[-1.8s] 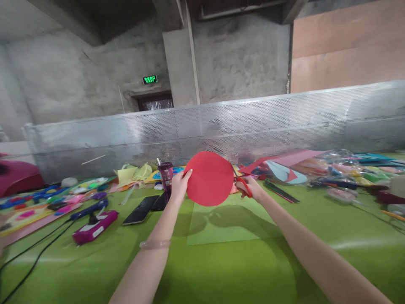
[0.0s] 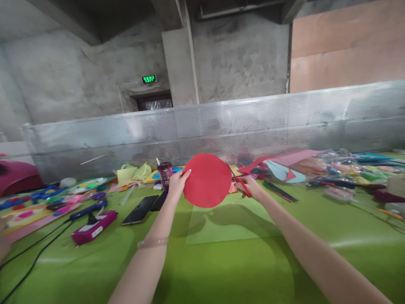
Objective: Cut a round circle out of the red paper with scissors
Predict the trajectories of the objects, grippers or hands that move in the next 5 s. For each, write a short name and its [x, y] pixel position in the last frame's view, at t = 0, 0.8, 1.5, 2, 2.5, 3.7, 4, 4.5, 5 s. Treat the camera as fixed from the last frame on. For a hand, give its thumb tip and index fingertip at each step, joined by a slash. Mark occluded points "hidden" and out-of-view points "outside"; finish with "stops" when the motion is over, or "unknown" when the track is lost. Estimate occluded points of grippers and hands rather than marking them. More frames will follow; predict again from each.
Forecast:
red paper circle: [207, 180] [207, 180] [215, 195] [209, 179] stops
left hand: [191, 170]/[191, 170] [191, 170]/[191, 171] [206, 182]/[207, 180] [196, 172]/[195, 171] stops

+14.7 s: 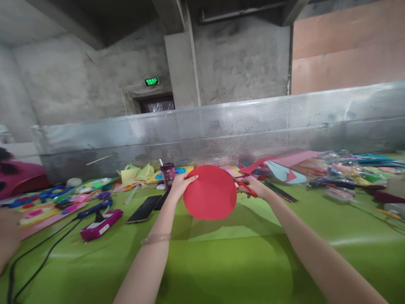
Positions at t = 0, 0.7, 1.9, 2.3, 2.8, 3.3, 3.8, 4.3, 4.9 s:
red paper circle: [210, 193] [210, 192] [217, 211] [220, 181] [212, 175] stops
red-handled scissors: [242, 183] [242, 184] [236, 180] [249, 171] [243, 174] stops
left hand: [198, 176]/[198, 175] [198, 176]/[197, 175] [211, 188]/[212, 185] [205, 179]/[206, 176] [195, 171]/[195, 171] stops
right hand: [238, 189]/[241, 191] [239, 189]/[241, 191] [228, 186]/[229, 187] [239, 169]/[242, 173] [237, 178]/[240, 182] [236, 180]/[241, 185] stops

